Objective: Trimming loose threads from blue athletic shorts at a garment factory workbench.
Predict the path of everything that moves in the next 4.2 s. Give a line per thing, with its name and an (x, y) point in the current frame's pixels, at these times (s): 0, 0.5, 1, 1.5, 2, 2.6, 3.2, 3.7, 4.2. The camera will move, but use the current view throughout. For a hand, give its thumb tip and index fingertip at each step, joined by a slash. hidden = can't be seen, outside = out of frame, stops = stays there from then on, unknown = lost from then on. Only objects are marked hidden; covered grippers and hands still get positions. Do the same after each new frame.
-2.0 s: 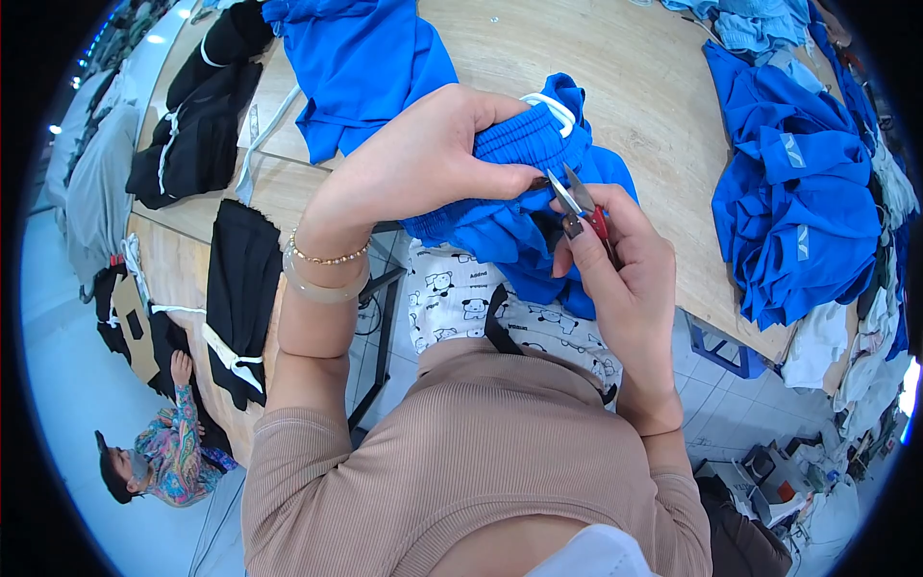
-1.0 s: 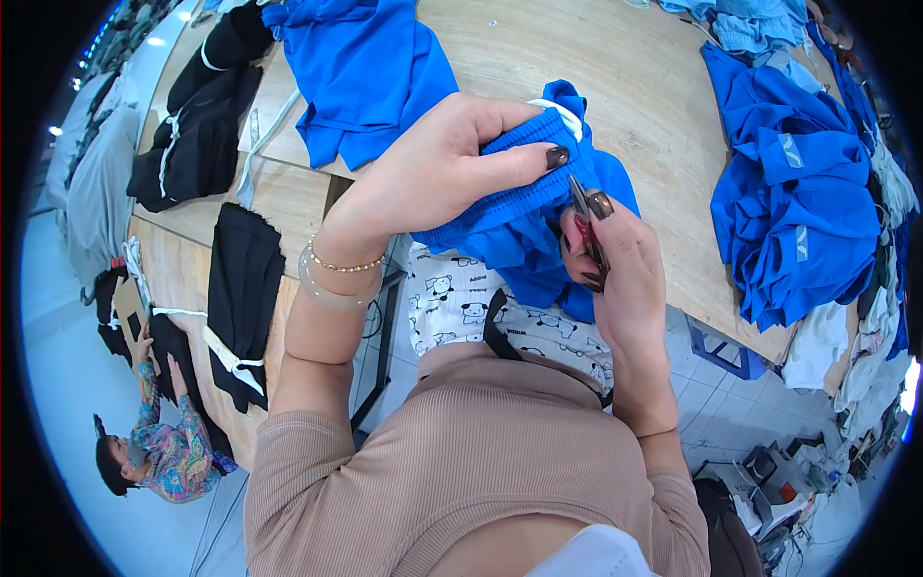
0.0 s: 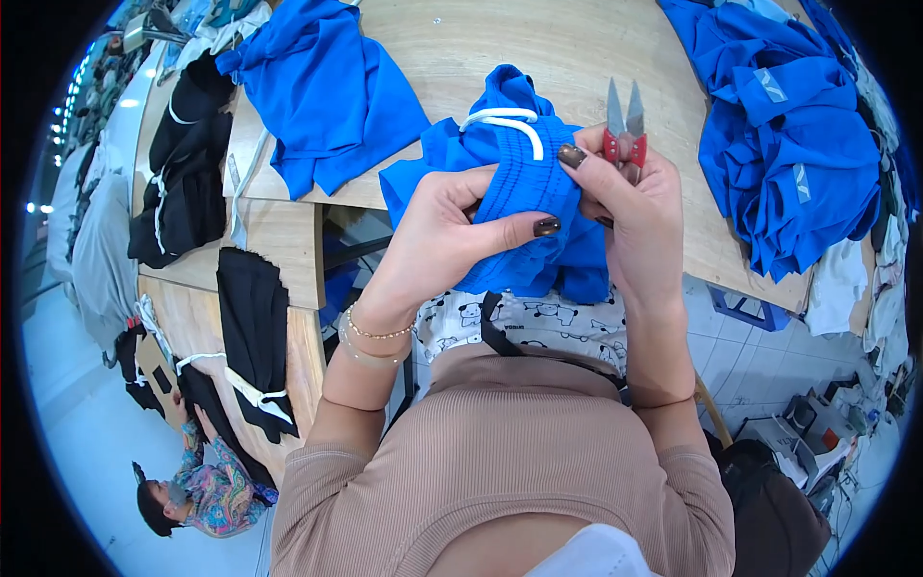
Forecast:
blue athletic shorts with white drawstring: (519, 188) (513, 190) (509, 207) (510, 212) (507, 210) (507, 208) (509, 208) (511, 206) (517, 209)
red-handled thread snips: (625, 144) (581, 137) (608, 180) (593, 180) (595, 181) (593, 181) (592, 177) (610, 175) (599, 179)
left hand: (546, 228)/(549, 209) (524, 213)/(531, 186) (508, 189)/(512, 162) (504, 183)/(516, 156) (506, 186)/(507, 157) (507, 188)/(509, 159) (511, 190)/(512, 163) stops
right hand: (573, 152)/(572, 160) (551, 147)/(544, 160) (591, 190)/(591, 172) (575, 187)/(581, 168) (572, 182)/(575, 161) (571, 186)/(573, 165) (569, 178)/(570, 160) (588, 175)/(588, 158) (580, 185)/(584, 161)

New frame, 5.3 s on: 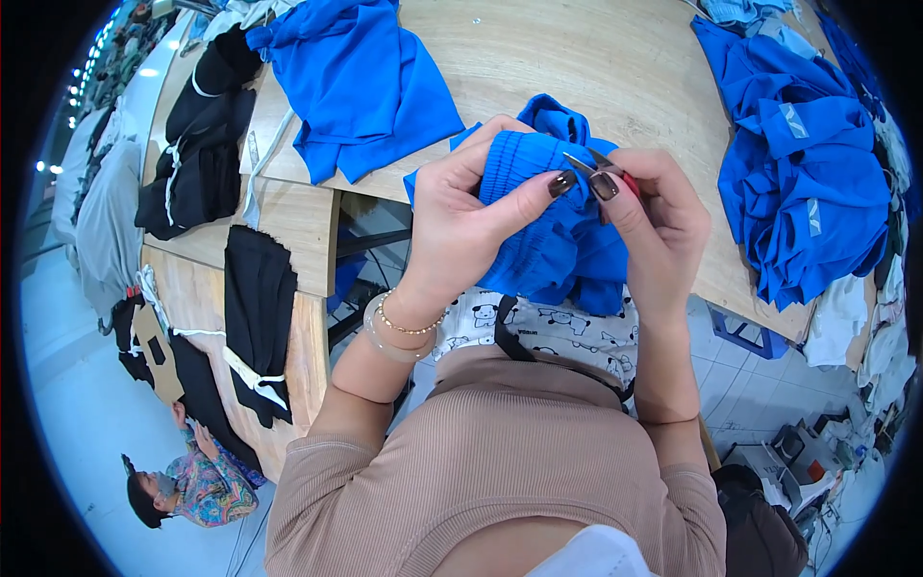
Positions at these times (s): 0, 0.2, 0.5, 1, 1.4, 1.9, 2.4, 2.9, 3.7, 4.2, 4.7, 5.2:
red-handled thread snips: (617, 180) (603, 186) (628, 177) (641, 197) (638, 195) (621, 180) (611, 168) (645, 190) (631, 194) (630, 192) (633, 193) (621, 187)
right hand: (593, 183)/(597, 170) (577, 191)/(586, 182) (597, 184)/(605, 187) (617, 199)/(632, 195) (617, 198)/(632, 192) (594, 189)/(603, 179) (617, 165)/(605, 189) (619, 189)/(637, 192) (606, 194)/(627, 203) (606, 192)/(627, 202) (609, 197)/(626, 201) (621, 178)/(618, 199)

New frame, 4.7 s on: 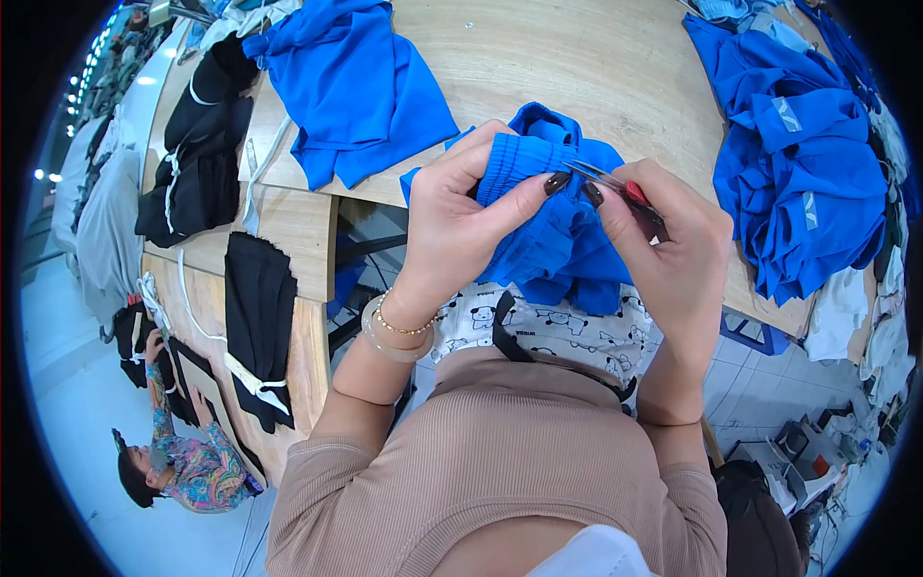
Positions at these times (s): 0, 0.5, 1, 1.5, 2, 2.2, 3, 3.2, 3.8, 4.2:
blue athletic shorts with white drawstring: (545, 213) (548, 218) (555, 220) (555, 192) (554, 216) stops
red-handled thread snips: (626, 192) (614, 186) (668, 168) (641, 149) (650, 192) (645, 206) (619, 197) (619, 191) (619, 164) (696, 142)
left hand: (552, 187)/(553, 171) (555, 194)/(555, 180) (560, 200)/(565, 180) (569, 210)/(575, 179) (545, 203)/(556, 178) (541, 199)/(543, 184) (539, 192)/(545, 173) (543, 190)/(546, 170) (550, 164)/(551, 147) (549, 177)/(553, 162)
right hand: (603, 197)/(619, 200) (614, 177)/(612, 198) (631, 166)/(632, 166) (597, 158)/(591, 155) (625, 190)/(633, 184) (618, 208)/(636, 204) (598, 203)/(621, 174) (598, 204)/(627, 170) (592, 173)/(629, 136) (663, 153)/(697, 124)

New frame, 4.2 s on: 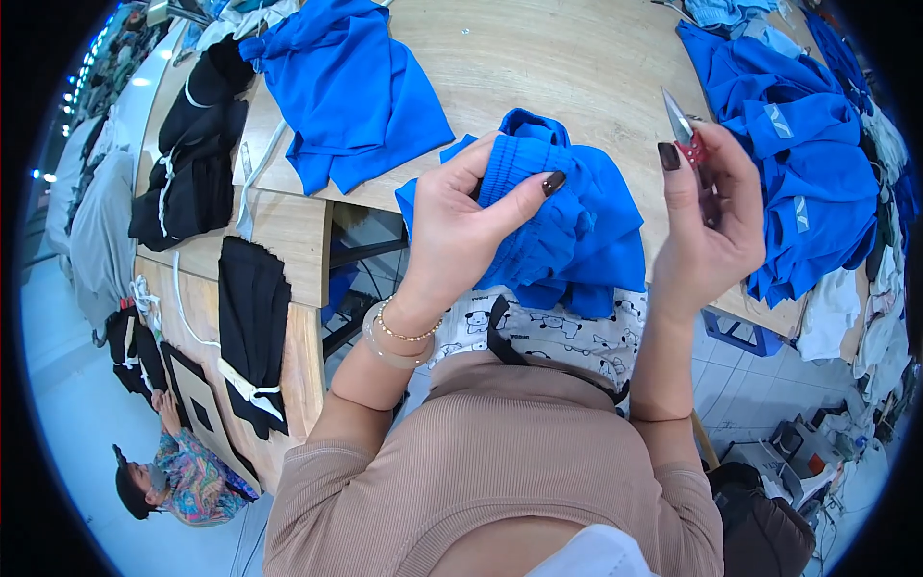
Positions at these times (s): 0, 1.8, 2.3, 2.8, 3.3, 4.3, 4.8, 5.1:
red-handled thread snips: (689, 149) (630, 182) (647, 165) (635, 176) (592, 156) (598, 156) (636, 199) (633, 195)
left hand: (547, 182)/(550, 168) (553, 186)/(557, 164) (569, 195)/(572, 173) (560, 192)/(564, 163) (558, 216)/(564, 194) (555, 213)/(563, 194) (546, 196)/(558, 182) (546, 199)/(558, 185)
right hand: (657, 159)/(690, 131) (632, 205)/(648, 167) (612, 187)/(651, 139) (633, 191)/(647, 159) (574, 162)/(560, 188) (585, 175)/(569, 178) (610, 218)/(646, 182) (609, 210)/(647, 180)

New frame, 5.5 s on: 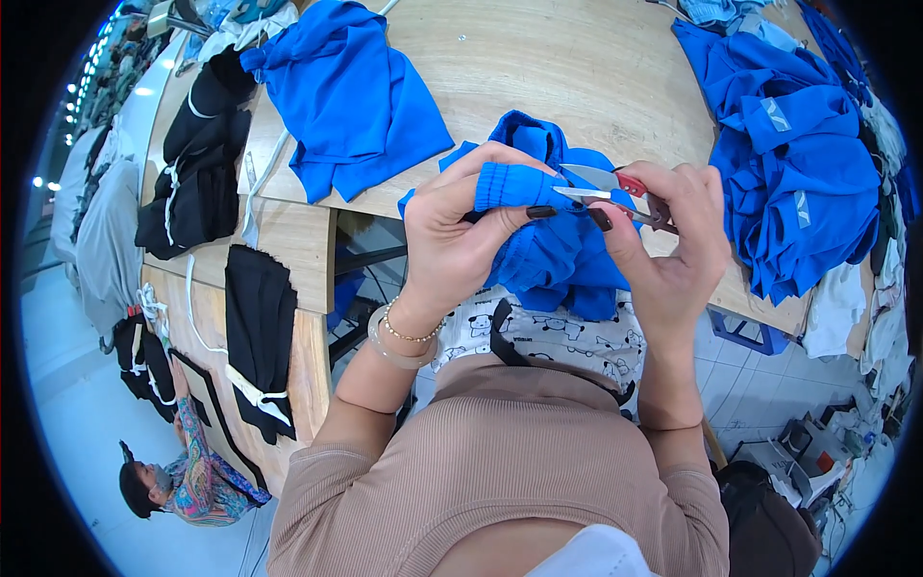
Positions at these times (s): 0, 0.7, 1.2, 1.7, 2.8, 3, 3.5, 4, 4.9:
red-handled thread snips: (620, 198) (651, 139) (633, 178) (622, 175) (613, 162) (661, 158) (626, 169) (620, 166) (650, 204)
left hand: (544, 205)/(553, 189) (556, 196)/(557, 180) (547, 198)/(549, 181) (546, 200)/(550, 180) (553, 186)/(554, 169) (552, 191)/(552, 174) (547, 187)/(543, 163) (545, 189)/(542, 165) (543, 207)/(555, 199)
right hand: (594, 211)/(626, 184) (655, 146)/(640, 129) (608, 202)/(637, 153) (594, 198)/(624, 151) (587, 177)/(621, 143) (609, 165)/(652, 140) (595, 195)/(633, 143) (591, 195)/(630, 141) (594, 203)/(594, 174)

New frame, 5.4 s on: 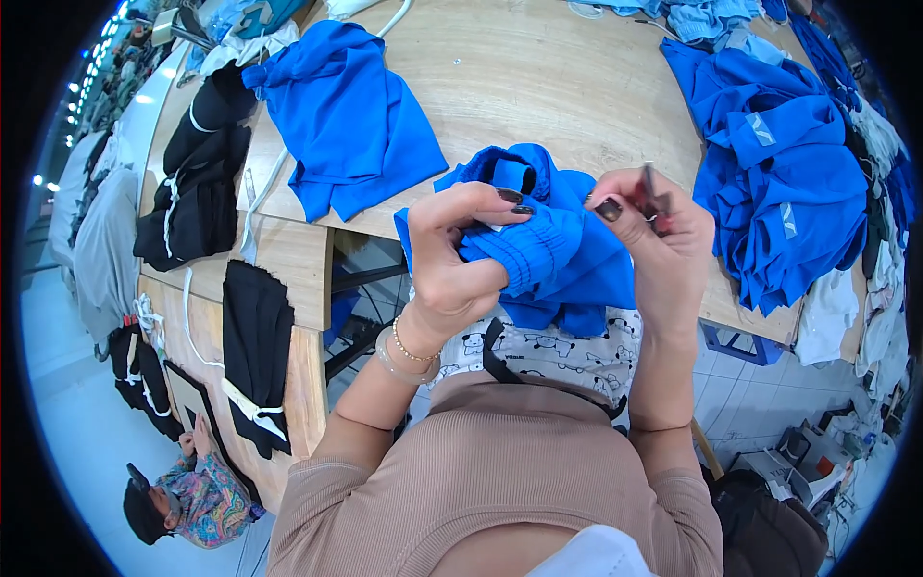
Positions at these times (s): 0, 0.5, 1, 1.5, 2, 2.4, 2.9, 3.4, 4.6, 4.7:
red-handled thread snips: (653, 205) (598, 244) (670, 189) (683, 164) (684, 177) (603, 230) (609, 229) (672, 212) (624, 208) (623, 209)
left hand: (520, 248)/(499, 270) (531, 264)/(506, 275) (533, 236)/(546, 219) (538, 239)/(550, 216) (538, 233)/(551, 214) (535, 235)/(546, 215) (533, 239)/(542, 222) (540, 239)/(555, 220) (533, 223)/(547, 197) (534, 223)/(547, 197)
right hand: (588, 215)/(588, 192) (576, 239)/(570, 217) (616, 204)/(618, 170) (619, 170)/(621, 148) (627, 178)/(630, 154) (589, 213)/(574, 189) (589, 221)/(565, 188) (622, 205)/(616, 180) (610, 224)/(625, 204) (606, 226)/(624, 204)

